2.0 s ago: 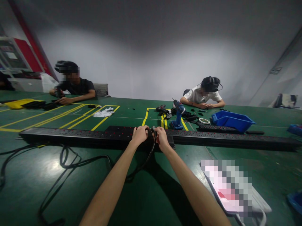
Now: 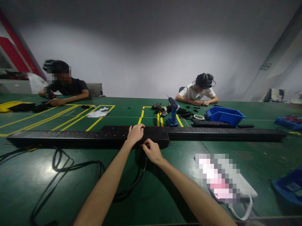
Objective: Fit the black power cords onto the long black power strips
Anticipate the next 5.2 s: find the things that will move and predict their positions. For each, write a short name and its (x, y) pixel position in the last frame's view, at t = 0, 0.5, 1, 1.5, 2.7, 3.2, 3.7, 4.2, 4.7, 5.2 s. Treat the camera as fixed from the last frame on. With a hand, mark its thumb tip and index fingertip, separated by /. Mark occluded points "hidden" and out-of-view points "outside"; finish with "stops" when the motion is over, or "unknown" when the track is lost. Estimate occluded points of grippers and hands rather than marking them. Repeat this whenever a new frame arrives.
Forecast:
right hand: (144, 145)/(143, 146) (144, 146)/(144, 146) (177, 129)/(176, 129) (181, 127)/(183, 123) (178, 127)/(177, 127) (174, 128)/(173, 127) stops

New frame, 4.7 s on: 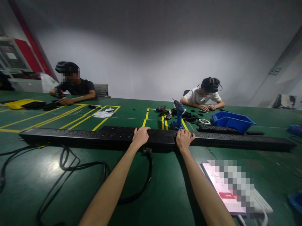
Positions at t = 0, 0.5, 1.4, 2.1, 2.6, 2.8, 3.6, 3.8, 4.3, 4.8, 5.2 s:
black power cord with plug: (149, 178) (149, 178) (149, 178) (149, 178) (149, 178) (149, 178) (148, 180) (149, 181) (145, 158) (144, 159) (142, 158)
right hand: (180, 131)/(179, 130) (181, 131)/(179, 130) (181, 131)/(179, 130) (181, 131)/(179, 130) (182, 131)/(180, 129) (174, 126)/(172, 126) (150, 154)/(149, 146) (148, 156)/(149, 147) (153, 127)/(154, 128) (151, 128)/(153, 129) (148, 128)/(151, 126)

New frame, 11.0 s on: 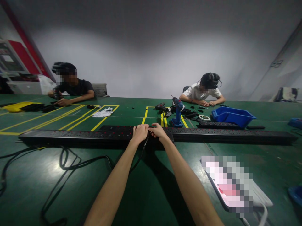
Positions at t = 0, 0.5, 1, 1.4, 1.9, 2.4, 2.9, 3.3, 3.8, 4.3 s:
black power cord with plug: (140, 157) (139, 156) (139, 156) (140, 157) (141, 158) (141, 157) (145, 153) (147, 160) (149, 174) (152, 174)
right hand: (149, 128)/(151, 125) (149, 127)/(151, 124) (148, 128)/(149, 125) (148, 129)/(148, 126) (148, 130)/(149, 126) (149, 130)/(149, 126) (160, 121)/(158, 123) (155, 127)/(154, 128) (155, 143)/(153, 141) (174, 123)/(173, 125)

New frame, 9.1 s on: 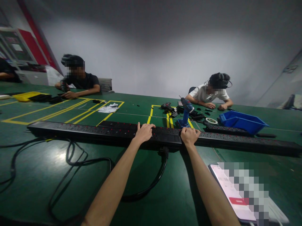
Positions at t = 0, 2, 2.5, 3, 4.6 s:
black power cord with plug: (160, 175) (160, 175) (160, 175) (159, 178) (147, 156)

